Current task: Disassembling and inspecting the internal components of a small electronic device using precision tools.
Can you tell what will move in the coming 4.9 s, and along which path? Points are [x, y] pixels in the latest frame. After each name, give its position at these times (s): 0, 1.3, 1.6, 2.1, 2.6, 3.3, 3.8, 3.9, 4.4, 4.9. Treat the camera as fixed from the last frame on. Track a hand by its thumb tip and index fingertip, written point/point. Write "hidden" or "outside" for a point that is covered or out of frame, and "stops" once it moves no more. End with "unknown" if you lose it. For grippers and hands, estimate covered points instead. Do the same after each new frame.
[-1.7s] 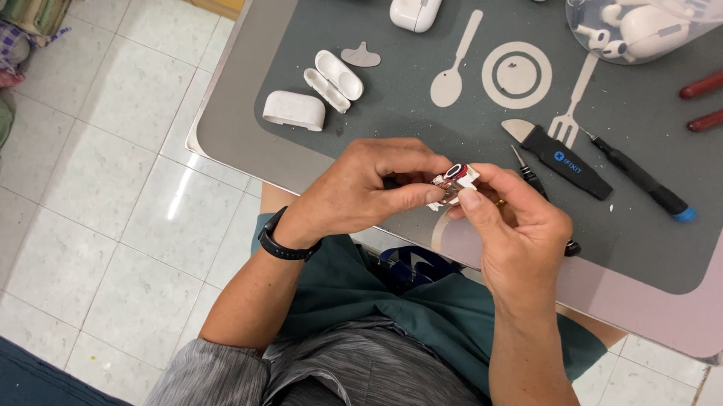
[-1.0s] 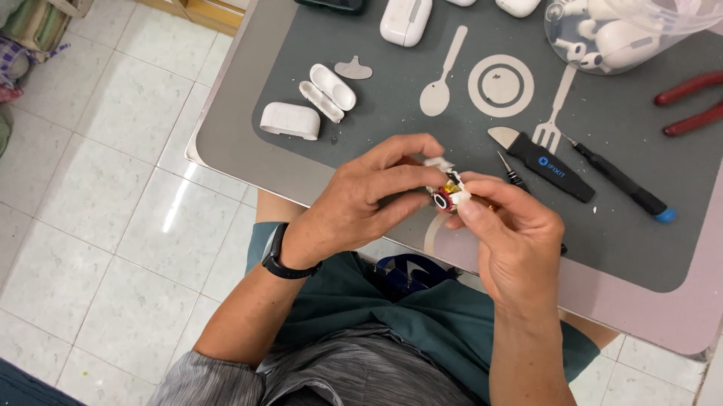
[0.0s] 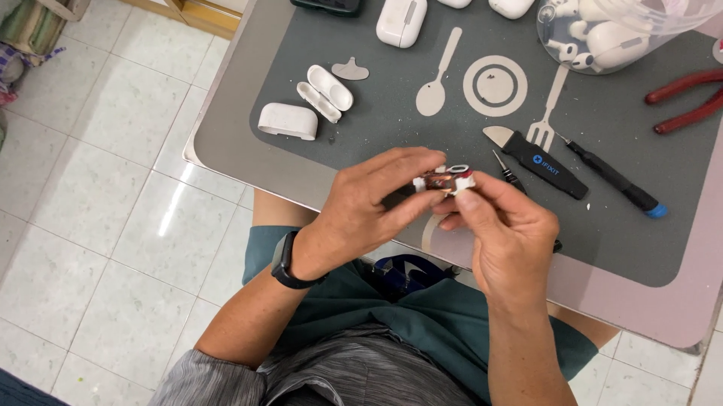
white earbud case inner assembly with red circuit board and battery: [445, 180] [449, 183] [450, 181] [454, 185] [446, 194] [444, 204] [455, 196] stops
left hand: [439, 196]/[440, 159] [440, 209]/[442, 208] [438, 217]/[436, 206] [431, 201]/[430, 175] [417, 186]/[425, 168] [422, 204]/[424, 179] [430, 207]/[432, 168] [433, 210]/[429, 176] [445, 215]/[448, 186] [442, 211]/[444, 165]
right hand: [465, 192]/[463, 170] [464, 198]/[466, 177] [467, 199]/[471, 175] [467, 205]/[472, 178] [453, 213]/[461, 194] [461, 228]/[464, 203] [464, 224]/[459, 193] [465, 220]/[461, 190] [460, 218]/[455, 190] [465, 213]/[464, 185]

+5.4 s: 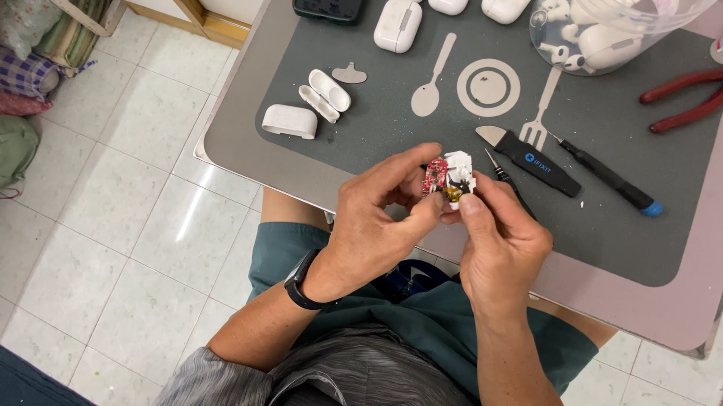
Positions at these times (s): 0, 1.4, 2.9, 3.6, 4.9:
white earbud case inner assembly with red circuit board and battery: [451, 179] [468, 191] [445, 190] [436, 192] [440, 197]
left hand: [436, 196]/[439, 150] [466, 203]/[466, 179] [426, 193]/[429, 188] [417, 194]/[423, 179] [416, 203]/[425, 177]
right hand: [467, 197]/[475, 170] [472, 196]/[486, 159] [450, 200]/[467, 170] [449, 199]/[463, 168] [460, 204]/[471, 172]

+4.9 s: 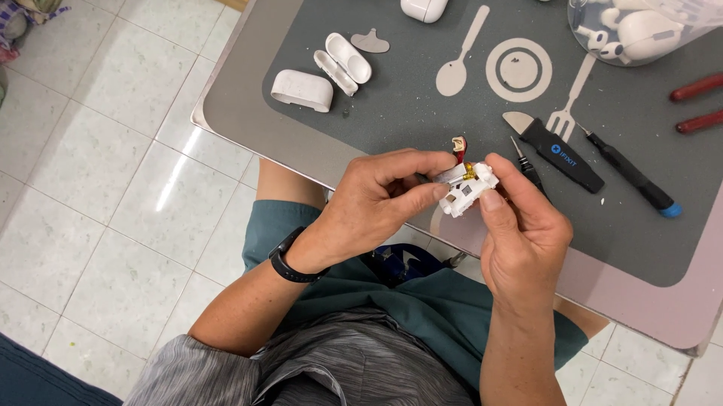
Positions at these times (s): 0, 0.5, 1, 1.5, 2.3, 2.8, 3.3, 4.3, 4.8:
left hand: [444, 191]/[455, 164] [449, 188]/[461, 174] [449, 184]/[460, 160] [448, 186]/[457, 157] [445, 195]/[455, 173] [445, 198]/[451, 176] [443, 183]/[455, 156] [442, 189]/[453, 148] [442, 179]/[452, 148]

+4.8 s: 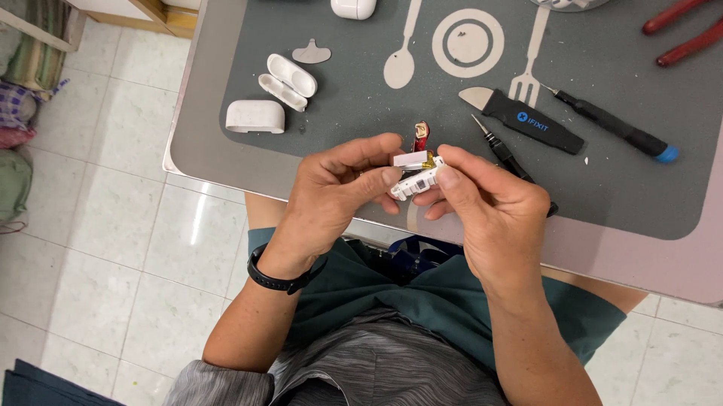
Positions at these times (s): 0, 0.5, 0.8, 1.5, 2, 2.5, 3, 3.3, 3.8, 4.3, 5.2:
white earbud case inner assembly with red circuit board and battery: [417, 174] [417, 171] [419, 171] [423, 173] [423, 167] [384, 133] [382, 129] [386, 130] [385, 136] [386, 178] [395, 142]
black precision screwdriver with silver rings: [512, 164] [512, 164] [512, 164] [512, 164] [512, 164] [508, 175] [468, 215] [447, 206] [454, 208] [444, 199] [443, 197]
left hand: [395, 176]/[402, 142] [394, 178]/[393, 138] [397, 192]/[389, 147] [405, 194]/[400, 153] [404, 185]/[395, 144] [356, 140]/[364, 107] [355, 138]/[362, 107] [358, 139]/[363, 109] [363, 151]/[355, 105] [372, 195]/[330, 129] [372, 171]/[344, 95]
right hand: [441, 173]/[443, 147] [435, 180]/[442, 147] [431, 189]/[445, 146] [430, 196]/[451, 143] [430, 190]/[451, 141] [512, 198]/[536, 191] [490, 230]/[504, 228] [465, 225]/[482, 221] [468, 224]/[478, 213] [432, 204]/[427, 191] [434, 196]/[430, 194]

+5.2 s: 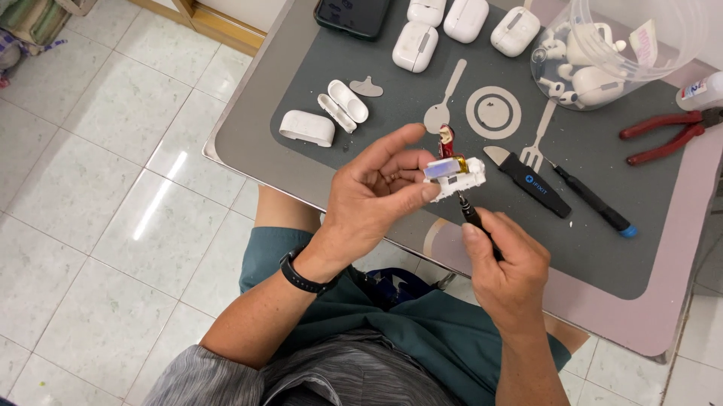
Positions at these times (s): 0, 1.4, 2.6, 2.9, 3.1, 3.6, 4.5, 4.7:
white earbud case inner assembly with red circuit board and battery: [455, 174] [433, 149] [434, 154] [437, 157] [439, 158] [446, 169] [451, 178] [450, 183]
black precision screwdriver with silver rings: [478, 227] [486, 212] [485, 226] [485, 230] [486, 230] [499, 231] [497, 226] [497, 223]
left hand: [432, 193]/[419, 128] [426, 174]/[419, 126] [430, 180]/[414, 122] [434, 181]/[413, 123] [434, 182]/[413, 123] [439, 190]/[428, 130] [438, 197]/[441, 142] [437, 199]/[446, 145]
right hand: [470, 224]/[464, 223] [477, 212]/[486, 193] [482, 223]/[487, 208] [481, 224]/[486, 211] [484, 224]/[486, 212] [497, 225]/[499, 214] [494, 217]/[493, 209] [494, 212]/[491, 207]

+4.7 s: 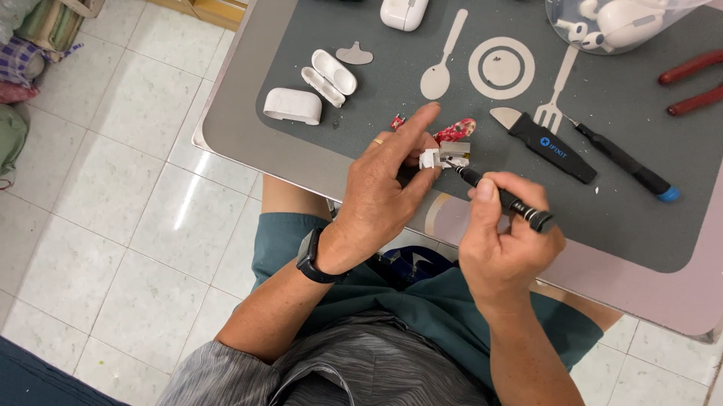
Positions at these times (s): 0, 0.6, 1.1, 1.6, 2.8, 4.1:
white earbud case inner assembly with red circuit board and battery: [445, 155] [446, 155] [446, 154] [450, 153] [451, 163] [473, 143]
black precision screwdriver with silver rings: [499, 195] [507, 148] [517, 163] [582, 217] hidden [541, 176]
left hand: [433, 173]/[435, 111] [430, 172]/[436, 114] [429, 172]/[436, 113] [433, 166]/[426, 107] [428, 181]/[417, 118] [460, 181]/[446, 138]
right hand: [490, 183]/[490, 178] [482, 143]/[478, 156] [496, 154]/[487, 154] [554, 182]/[560, 172] [474, 183]/[474, 146] [475, 149]/[475, 127]

